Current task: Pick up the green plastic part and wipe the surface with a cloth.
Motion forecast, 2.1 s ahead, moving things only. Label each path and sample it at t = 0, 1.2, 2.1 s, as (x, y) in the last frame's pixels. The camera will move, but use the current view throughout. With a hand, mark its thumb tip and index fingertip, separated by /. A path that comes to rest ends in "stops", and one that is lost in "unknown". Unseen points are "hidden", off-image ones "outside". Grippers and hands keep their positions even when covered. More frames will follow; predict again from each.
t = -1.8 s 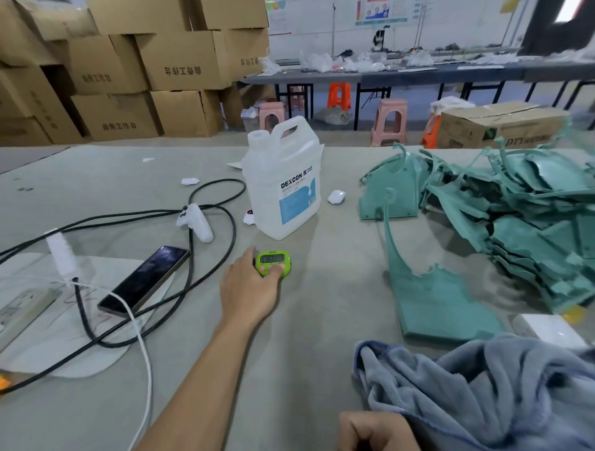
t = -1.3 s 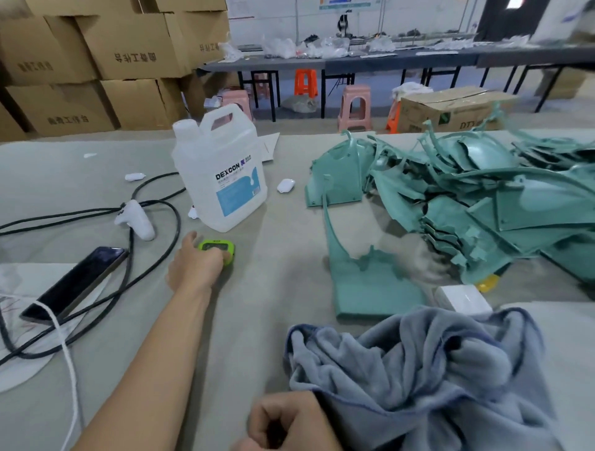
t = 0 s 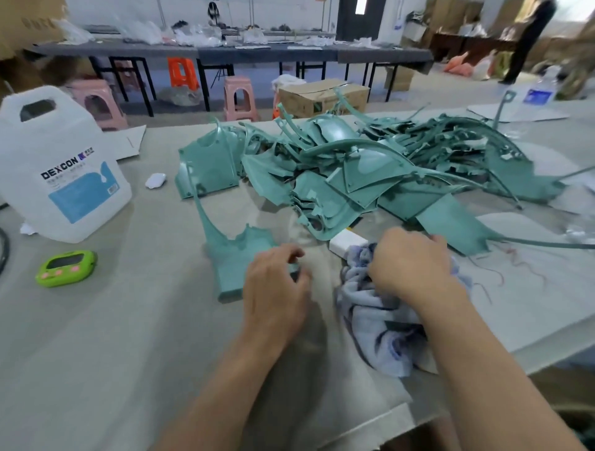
green plastic part with long curved arm: (240, 260) (224, 239) (289, 308)
white cube charger: (347, 244) (333, 238) (346, 232)
left hand: (304, 268)/(302, 252) (191, 203)/(196, 204) (303, 212)/(296, 256)
right hand: (381, 256)/(388, 257) (347, 225)/(344, 222) (364, 233)/(350, 228)

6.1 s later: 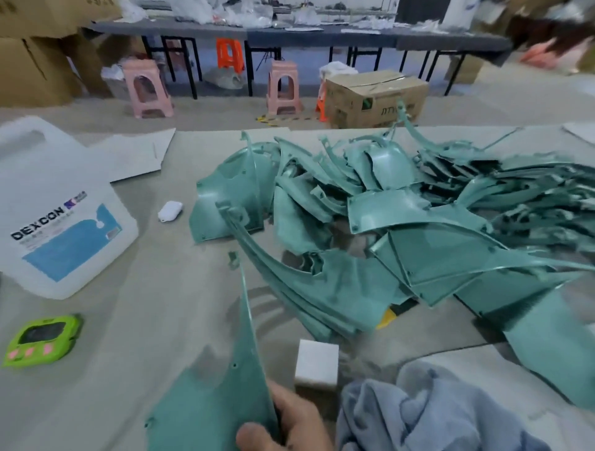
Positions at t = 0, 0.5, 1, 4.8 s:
blue-grey cloth: (432, 414) (432, 414) (432, 414) (562, 357)

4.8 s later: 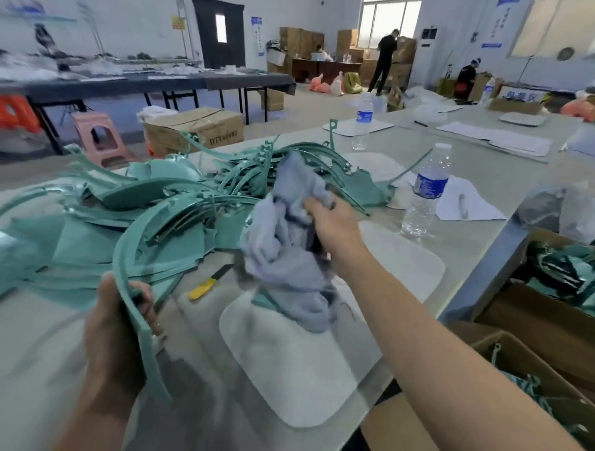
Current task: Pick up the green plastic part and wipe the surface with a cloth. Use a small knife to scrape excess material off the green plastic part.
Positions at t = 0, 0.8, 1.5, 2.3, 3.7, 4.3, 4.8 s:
blue-grey cloth: (288, 244) (273, 232) (248, 255) stops
green plastic part with long curved arm: (135, 302) (93, 347) (43, 410) (62, 435) outside outside (69, 420)
white cube charger: hidden (144, 346) (144, 346) (144, 346) (144, 346) outside outside
small yellow-handled knife: (209, 284) (209, 284) (183, 290) (151, 298) (137, 282) outside (200, 254)
left hand: (114, 275)/(136, 286) (45, 292)/(70, 323) outside/(25, 361) (64, 351)/(47, 397) outside outside (79, 334)/(46, 381)
right hand: (305, 202)/(305, 213) (292, 224)/(290, 210) (189, 292)/(175, 295) (163, 307)/(168, 287) (140, 313)/(146, 317) outside (207, 272)/(206, 291)

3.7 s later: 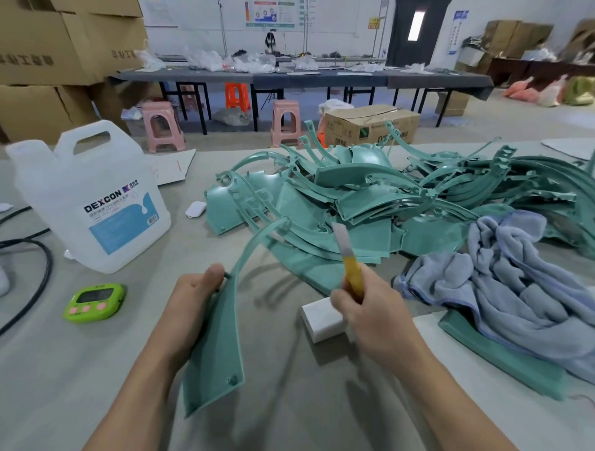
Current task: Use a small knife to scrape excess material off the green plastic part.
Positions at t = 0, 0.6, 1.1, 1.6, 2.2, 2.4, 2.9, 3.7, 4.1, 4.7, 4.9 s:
green plastic part with long curved arm: (216, 344) (152, 327) (278, 358) (286, 357) (274, 349) (273, 344) (276, 345) (277, 359) (305, 308) (324, 291) (330, 283)
white cube charger: (324, 319) (220, 276) (191, 276) stops
small yellow-handled knife: (349, 260) (230, 250) (405, 254) (363, 275) (325, 330) (324, 365) (331, 337) (379, 265) (350, 262) (381, 258) (404, 258)
left hand: (223, 265)/(221, 308) (150, 243)/(177, 294) (301, 289)/(266, 314) (306, 282)/(276, 315) (295, 273)/(286, 315) (295, 273)/(288, 311) (300, 275)/(302, 304) (304, 287)/(288, 318) (300, 286)/(285, 236) (314, 297)/(289, 236) (316, 293)/(281, 234)
right hand: (337, 289)/(343, 296) (215, 285)/(231, 283) (401, 275)/(397, 294) (369, 288)/(373, 310) (337, 342)/(330, 345) (333, 372)/(317, 368) (336, 345)/(324, 354) (379, 278)/(370, 291) (341, 280)/(344, 299) (361, 273)/(342, 273) (379, 263)/(365, 259)

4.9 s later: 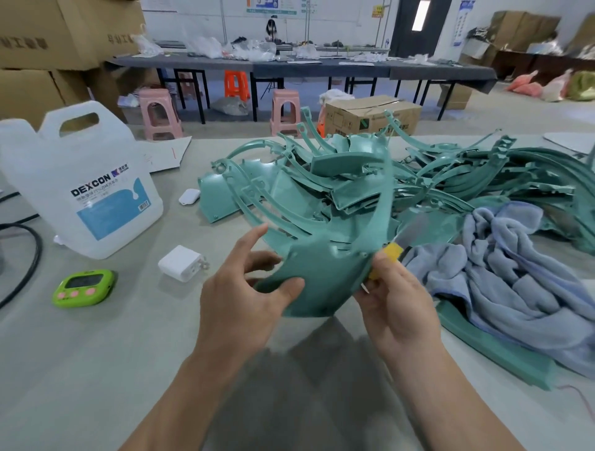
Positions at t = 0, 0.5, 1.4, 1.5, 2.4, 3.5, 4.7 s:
green plastic part with long curved arm: (321, 272) (298, 268) (297, 299) (298, 300) (311, 315) (298, 289) (285, 267)
small yellow-handled knife: (396, 247) (393, 247) (370, 270) (375, 263) (406, 255) (354, 282) (379, 255)
left hand: (306, 281)/(271, 221) (301, 287)/(300, 253) (285, 317)/(290, 288) (284, 318)/(292, 290) (291, 318)/(304, 298) (283, 291)/(296, 275) (262, 278)/(281, 262)
right hand: (371, 252)/(357, 248) (377, 264)/(365, 269) (376, 279)/(384, 298) (377, 272)/(380, 290) (410, 266)/(411, 285) (355, 303)/(354, 313) (378, 273)/(371, 287)

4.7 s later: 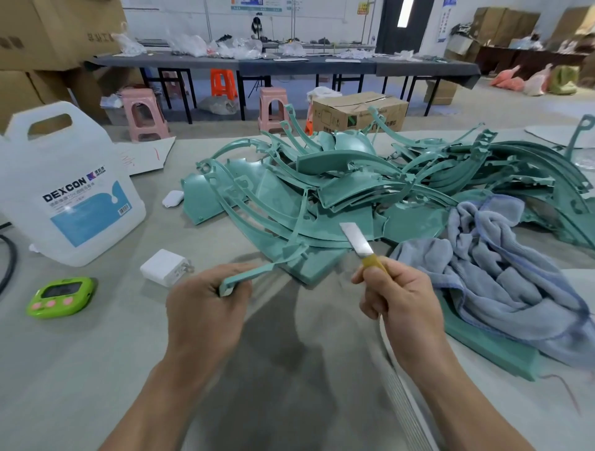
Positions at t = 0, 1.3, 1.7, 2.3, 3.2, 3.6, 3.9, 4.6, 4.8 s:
green plastic part with long curved arm: (270, 268) (283, 269) (281, 266) (282, 264) (280, 267) (324, 195) (327, 191) (399, 208) (397, 209)
small yellow-handled knife: (364, 253) (347, 268) (322, 295) (349, 282) (322, 271) (410, 204) (411, 209) (438, 239) (435, 239)
left hand: (248, 280)/(265, 263) (255, 287)/(269, 266) (259, 289)/(268, 265) (257, 304)/(271, 267) (260, 286)/(263, 242) (292, 261)/(248, 203) (279, 263)/(233, 204) (302, 282)/(267, 215) (298, 279)/(262, 214)
right hand: (364, 270)/(357, 285) (344, 282)/(349, 303) (317, 319)/(325, 341) (342, 305)/(340, 318) (310, 281)/(302, 296) (386, 209)/(376, 209) (393, 208)/(385, 208) (430, 229)/(428, 226) (425, 229)/(424, 227)

